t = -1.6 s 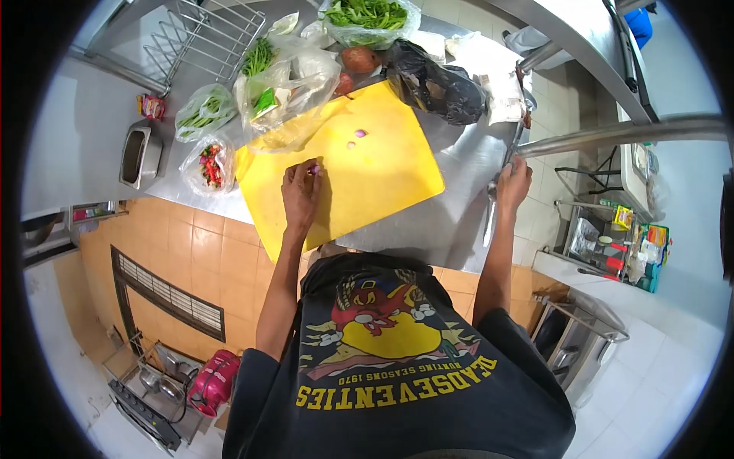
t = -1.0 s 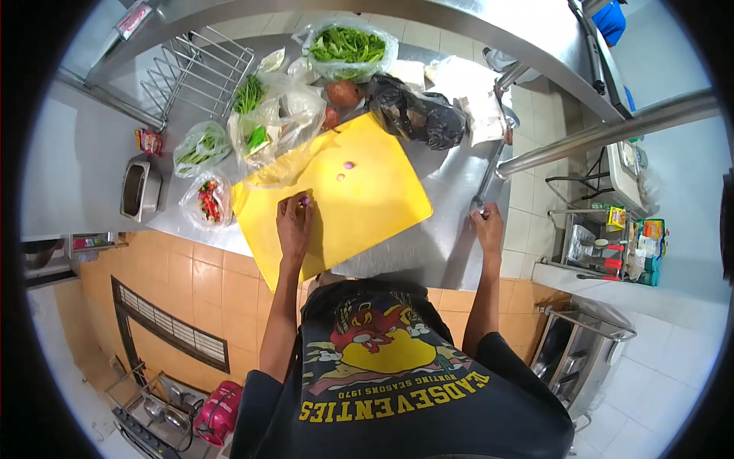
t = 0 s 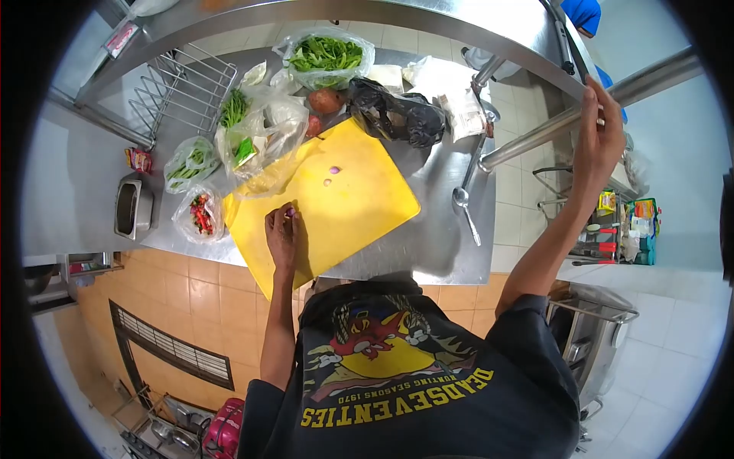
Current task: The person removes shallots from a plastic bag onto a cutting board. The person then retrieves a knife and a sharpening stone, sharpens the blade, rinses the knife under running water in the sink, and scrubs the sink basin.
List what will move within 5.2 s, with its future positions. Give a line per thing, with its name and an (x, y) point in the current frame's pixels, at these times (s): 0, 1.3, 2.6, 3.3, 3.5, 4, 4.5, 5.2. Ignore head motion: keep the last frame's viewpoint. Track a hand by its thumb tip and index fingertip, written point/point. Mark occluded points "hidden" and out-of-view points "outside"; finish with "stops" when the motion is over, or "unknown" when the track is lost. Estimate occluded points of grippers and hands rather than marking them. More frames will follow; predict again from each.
black plastic bag: (398, 115) (385, 109) (390, 133) (390, 133) (390, 133) (382, 132) (385, 140) (385, 140)
left hand: (296, 216)/(290, 207) (294, 216)/(289, 207) (296, 221)/(285, 203) (295, 224)/(284, 204) (295, 224)/(285, 205) (290, 234)/(279, 213) (278, 250)/(267, 234) (260, 309)/(248, 296)
right hand: (592, 92)/(589, 79) (396, 122)/(407, 124) (447, 172)/(452, 158) (456, 126)/(470, 107) (446, 125)/(456, 110) (391, 158)/(392, 139) (365, 195)/(355, 181) (307, 272)/(296, 259)

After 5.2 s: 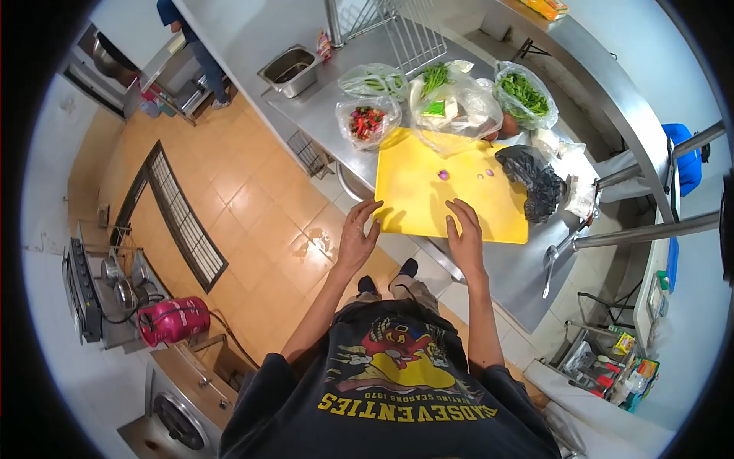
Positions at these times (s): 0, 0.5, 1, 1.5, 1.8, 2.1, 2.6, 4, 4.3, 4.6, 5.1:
left hand: (379, 223)/(380, 204) (340, 293)/(331, 277) (357, 398)/(341, 394) outside outside outside outside outside outside outside outside
right hand: (451, 220)/(450, 205) (396, 266)/(386, 254) (377, 377)/(364, 372) outside outside outside outside outside outside outside outside

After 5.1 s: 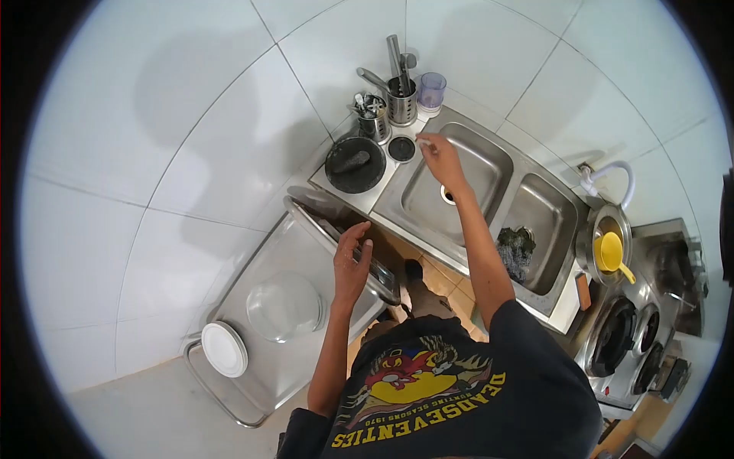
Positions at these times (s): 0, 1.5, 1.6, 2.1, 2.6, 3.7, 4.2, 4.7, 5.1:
small steel knife: (375, 80) (443, 73) (455, 93) (419, 195) (398, 214) (389, 70) (373, 69) (376, 75) (376, 75)
large steel chef's knife: (395, 55) (395, 55) (395, 55) (395, 55) (395, 55) (395, 55) (395, 55) (395, 57) (424, 30)
left hand: (368, 244)/(367, 226) (373, 190)/(370, 173) (372, 190)/(367, 173) (355, 191)/(358, 175) (335, 205)/(339, 190) (352, 189)/(351, 182) (347, 197)/(345, 189) (344, 200)/(342, 192) (360, 190)/(357, 180)
right hand: (421, 146)/(418, 137) (472, 70)/(471, 62) (494, 93)/(493, 84) (485, 200)/(477, 187) (477, 219)/(460, 211) (376, 71)/(386, 65) (366, 74)/(373, 68) (383, 47)/(394, 42) (431, 7)/(442, 13)

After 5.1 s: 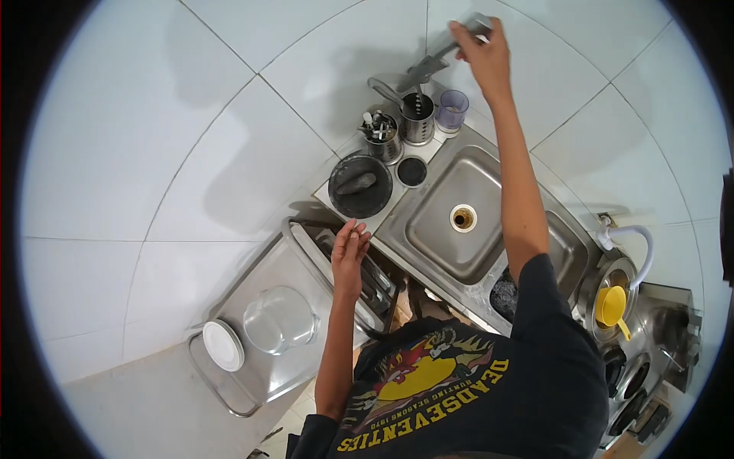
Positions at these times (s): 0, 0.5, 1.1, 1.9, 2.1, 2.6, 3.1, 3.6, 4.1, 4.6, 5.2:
large steel chef's knife: (442, 54) (442, 222) (381, 318) (431, 395) (449, 401) (446, 427) outside outside (512, 429) (543, 401) (541, 408)
left hand: (354, 236)/(353, 221) (370, 239)/(363, 204) (316, 332)/(315, 298) (411, 407)/(422, 380) (428, 398)/(430, 385) (418, 424)/(427, 412) outside/(437, 451) (471, 458)/(480, 447) (507, 403)/(512, 394) (563, 354)/(569, 348) (568, 338)/(580, 335)
right hand: (452, 25)/(467, 32) (527, 220)/(520, 223) (475, 331)/(457, 331) (455, 421)/(452, 414) (461, 431)/(463, 425) (452, 456)/(454, 451) outside outside (500, 447)/(497, 445) (531, 419)/(527, 418) (530, 426)/(527, 424)

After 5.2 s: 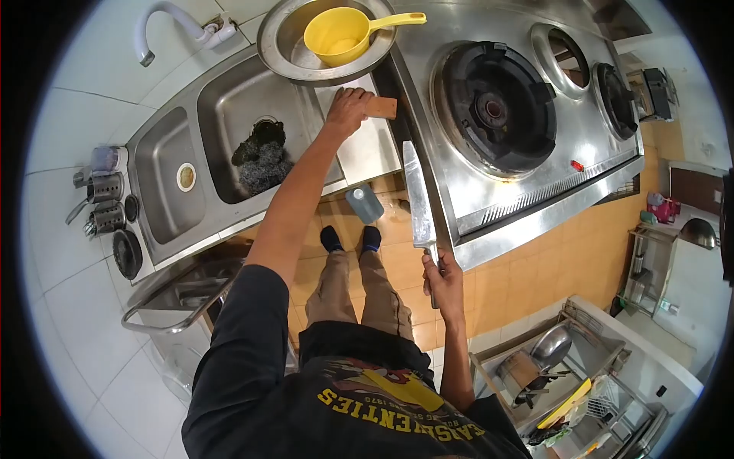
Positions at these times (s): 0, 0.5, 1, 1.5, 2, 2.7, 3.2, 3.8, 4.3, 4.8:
large steel chef's knife: (422, 218) (420, 218) (420, 219) (416, 215) (410, 205) (399, 170) (394, 165) (388, 153) (376, 146) (372, 150)
orange-brown sharpening stone: (370, 106) (363, 117) (362, 118) (363, 118) (363, 124) (363, 132) (361, 132) (361, 131) (355, 134) (353, 132)
left hand: (363, 117)/(372, 97) (358, 132)/(361, 105) (346, 137)/(348, 108) (360, 134)/(363, 107) (368, 146)/(355, 119) (350, 164)/(355, 125) (358, 160)/(352, 124) (357, 146)/(356, 121) (356, 148)/(350, 123) (277, 136)/(278, 131)
right hand: (425, 257)/(425, 257) (423, 258)/(423, 259) (424, 259)/(423, 257) (420, 254)/(420, 253) (413, 238)/(417, 231) (400, 193)/(410, 177) (397, 184)/(403, 172) (389, 167)/(388, 171) (381, 155)/(376, 155) (381, 161)/(380, 170)

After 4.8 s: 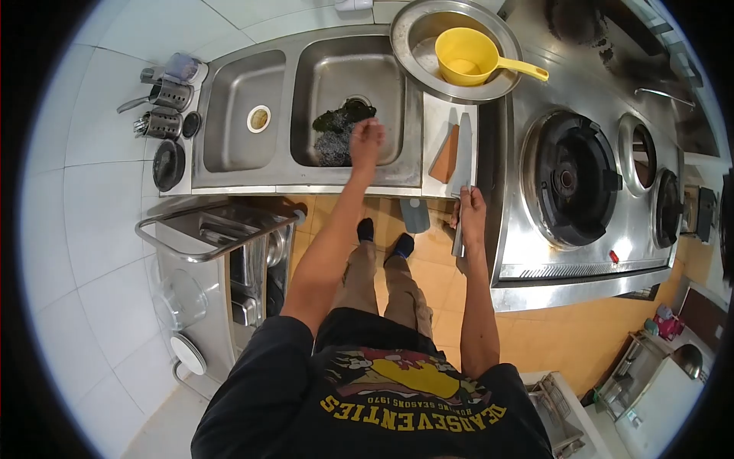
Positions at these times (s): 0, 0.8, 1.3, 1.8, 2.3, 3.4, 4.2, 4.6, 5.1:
large steel chef's knife: (462, 176) (418, 154) (419, 142) (424, 143) (424, 142) (411, 137) stops
left hand: (376, 123)/(378, 119) (320, 117)/(325, 115) (324, 126)/(329, 123) (333, 130)/(339, 127) (337, 129)/(345, 126) (310, 50)/(320, 48) (320, 54)/(328, 48) (326, 100)/(329, 91) (344, 118)/(351, 108)
right hand: (464, 188)/(458, 196) (423, 167)/(432, 158) (413, 174)/(435, 148) (422, 174)/(440, 153) (421, 174)/(433, 157) (371, 5)/outside (330, 50)/(325, 49) (393, 127)/(394, 112) (458, 161)/(457, 142)

